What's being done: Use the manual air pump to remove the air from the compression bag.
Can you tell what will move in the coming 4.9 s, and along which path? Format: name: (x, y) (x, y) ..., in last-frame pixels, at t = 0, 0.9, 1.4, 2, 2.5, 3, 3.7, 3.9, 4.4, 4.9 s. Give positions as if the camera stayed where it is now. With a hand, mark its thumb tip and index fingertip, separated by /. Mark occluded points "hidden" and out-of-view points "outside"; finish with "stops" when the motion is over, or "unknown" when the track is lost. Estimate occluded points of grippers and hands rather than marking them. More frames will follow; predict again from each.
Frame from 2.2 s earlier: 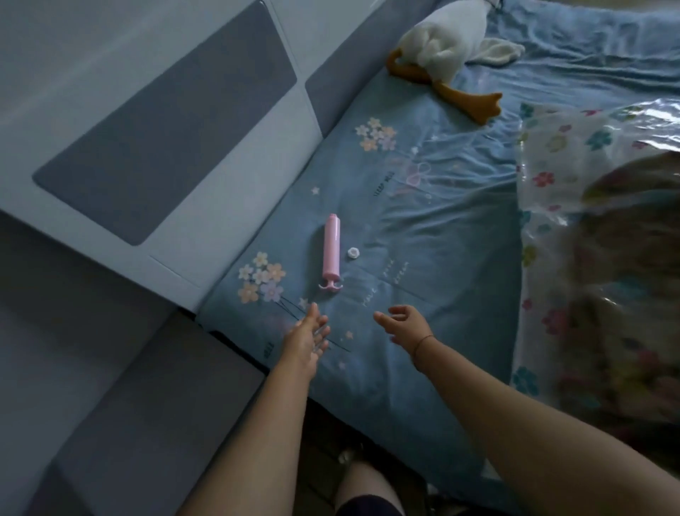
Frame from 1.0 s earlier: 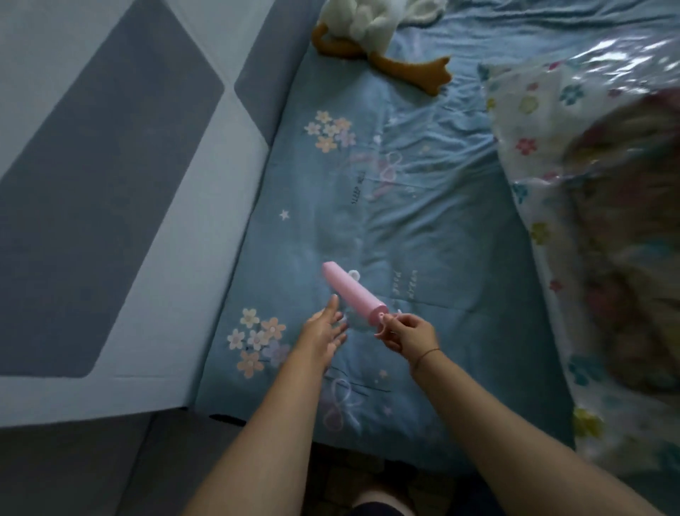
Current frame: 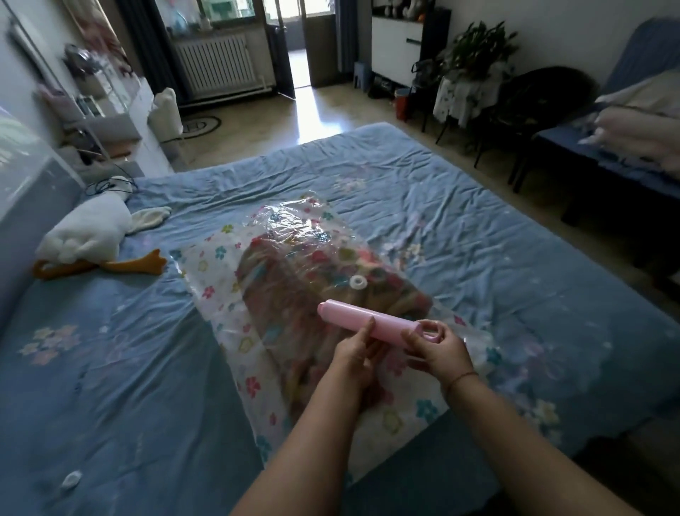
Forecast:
pink manual air pump: (377, 325) (391, 249) (373, 244) (368, 241) (360, 248) (359, 240) (366, 241) (367, 242) (365, 245) (365, 251)
left hand: (377, 319)/(382, 330) (364, 280)/(370, 287) (350, 271)/(355, 275) (344, 261)/(344, 263) (335, 269)/(336, 272) (366, 246)/(350, 234) (368, 250)/(357, 237) (367, 248)/(357, 235) (366, 249)/(351, 239) (363, 265)/(354, 253)
right hand: (402, 332)/(416, 326) (401, 256)/(406, 244) (376, 253)/(365, 242) (378, 240)/(364, 234) (357, 252)/(346, 245) (370, 247)/(354, 236) (357, 228)/(353, 224) (359, 225)/(354, 223) (355, 230)/(349, 227) (355, 243)/(351, 242)

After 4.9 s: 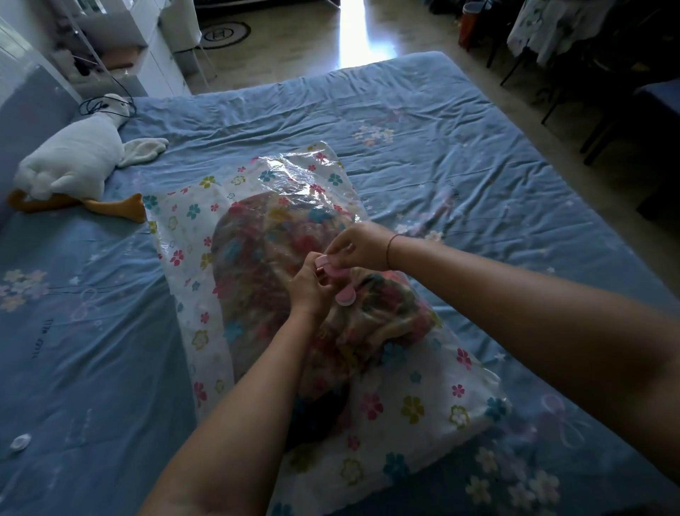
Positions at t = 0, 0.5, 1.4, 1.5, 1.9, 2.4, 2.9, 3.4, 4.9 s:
pink manual air pump: (339, 279) (355, 270) (372, 271) (380, 278) (377, 315) (380, 319) (379, 323) (374, 314) (344, 268)
left hand: (344, 282)/(333, 265) (360, 283)/(353, 256) (340, 294)/(326, 281) (329, 299)/(332, 304) (368, 295)/(380, 311) (367, 305)/(375, 310) (367, 309)/(374, 318) (359, 302)/(369, 309) (356, 276)/(350, 254)
right hand: (330, 260)/(327, 254) (347, 253)/(350, 229) (386, 274)/(392, 248) (398, 284)/(404, 260) (374, 347)/(393, 309) (392, 322)/(383, 315) (388, 323)/(383, 318) (383, 316)/(378, 311) (340, 250)/(330, 243)

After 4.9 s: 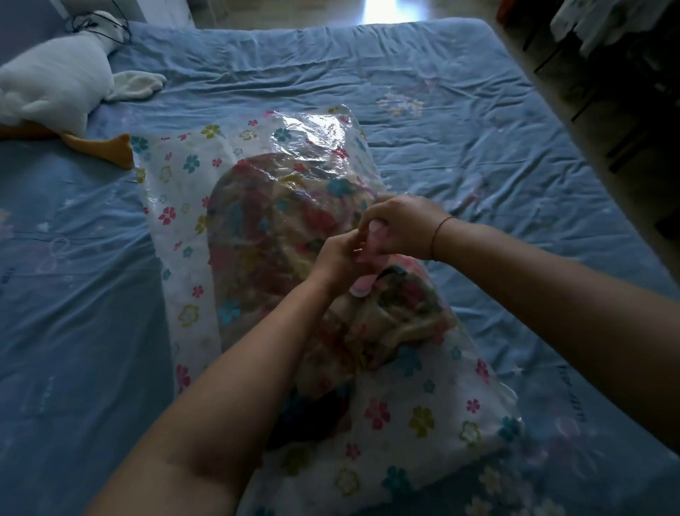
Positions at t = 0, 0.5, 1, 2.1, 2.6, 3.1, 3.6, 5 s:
pink manual air pump: (371, 257) (382, 256) (364, 268) (375, 243) (379, 258) (395, 276) (358, 275) (368, 265)
left hand: (385, 268)/(378, 241) (352, 270)/(343, 230) (391, 288)/(378, 259) (387, 256)/(372, 224) (331, 280)/(316, 258) (309, 333)/(260, 297) (309, 336)/(264, 301) (381, 272)/(381, 241)
right hand: (371, 235)/(359, 225) (397, 243)/(391, 227) (346, 255)/(373, 228) (367, 246)/(367, 208) (390, 249)/(394, 222) (420, 265)/(436, 247) (358, 264)/(377, 229) (366, 251)/(372, 232)

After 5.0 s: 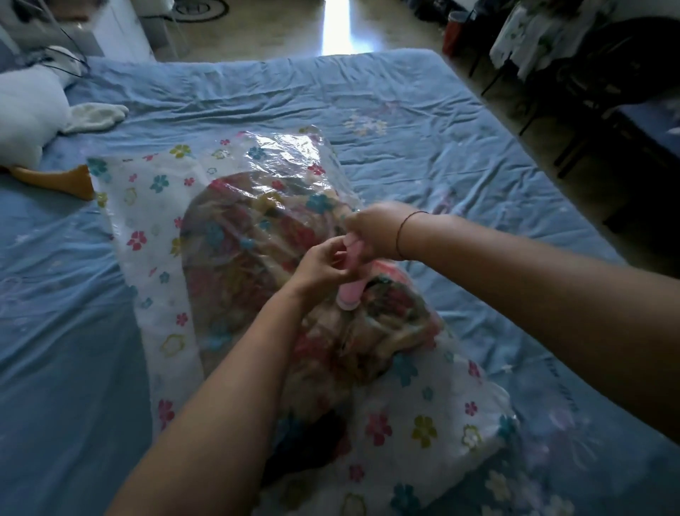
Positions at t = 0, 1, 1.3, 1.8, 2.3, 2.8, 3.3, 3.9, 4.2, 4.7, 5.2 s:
pink manual air pump: (354, 270) (383, 275) (383, 274) (386, 291) (425, 372) (465, 437) (468, 455) (492, 437) (481, 435) (463, 441) (456, 451)
floral compression bag with blanket inside: (292, 314) (292, 314) (292, 314) (290, 313) (308, 384) (321, 384) stops
left hand: (367, 276)/(364, 246) (391, 286)/(385, 261) (401, 294)/(389, 267) (394, 310)/(397, 282) (450, 390)/(423, 362) (488, 467)/(476, 422) (481, 465)/(473, 431) (477, 432)/(458, 395) (483, 432)/(475, 399) (472, 444)/(454, 406) (473, 457)/(466, 425)
right hand: (351, 255)/(355, 236) (382, 245)/(374, 254) (430, 409)/(427, 445) (417, 476)/(411, 480) outside outside (461, 443)/(469, 435) (573, 429)/(546, 432) (497, 425)/(483, 425) (476, 438)/(498, 441) (467, 440)/(493, 472)

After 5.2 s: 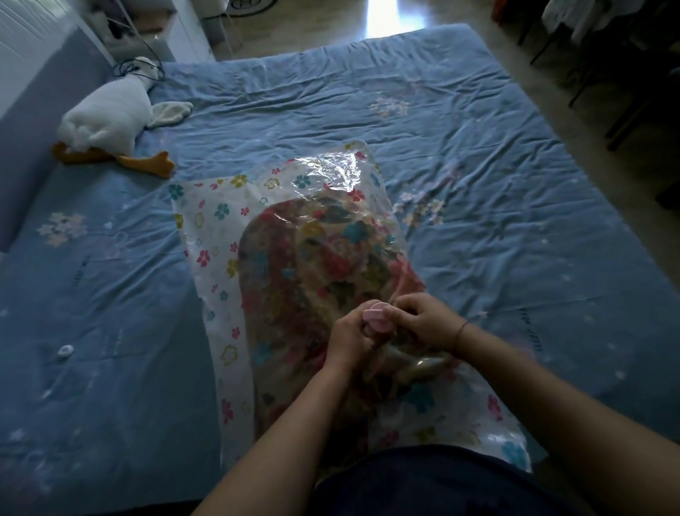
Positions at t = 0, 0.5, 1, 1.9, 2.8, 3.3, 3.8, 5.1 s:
pink manual air pump: (379, 320) (377, 308) (380, 300) (383, 302) (392, 302) (388, 295) (385, 297) (384, 300)
left hand: (395, 330)/(393, 311) (392, 321)/(388, 297) (396, 313)/(389, 292) (398, 315)/(391, 295) (403, 317)/(399, 290) (399, 313)/(395, 289) stops
right hand: (381, 309)/(395, 328) (378, 294)/(390, 314) (383, 281)/(393, 302) (385, 282)/(397, 305) (406, 275)/(422, 299) (409, 252)/(407, 283) (396, 265)/(396, 291) (387, 286)/(395, 308)

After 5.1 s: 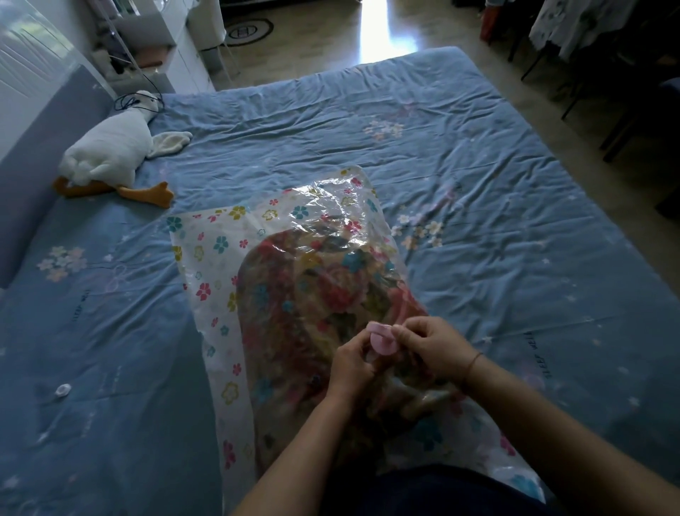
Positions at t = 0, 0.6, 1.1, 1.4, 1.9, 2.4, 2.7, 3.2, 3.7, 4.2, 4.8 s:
left hand: (399, 352)/(397, 330) (392, 352)/(385, 323) (393, 351)/(383, 322) (394, 348)/(388, 324) (399, 345)/(392, 319) (396, 345)/(388, 317) (399, 346)/(394, 325) (399, 350)/(393, 328) (397, 350)/(390, 325) (396, 351)/(391, 328) (404, 354)/(394, 330)
right hand: (385, 329)/(395, 351) (398, 281)/(392, 311) (396, 273)/(394, 301) (381, 316)/(388, 339) (386, 303)/(388, 328) (394, 281)/(391, 311) (388, 321)/(398, 344) (387, 323)/(398, 347) (390, 317)/(392, 342) (387, 315)/(400, 342) (407, 298)/(416, 340)

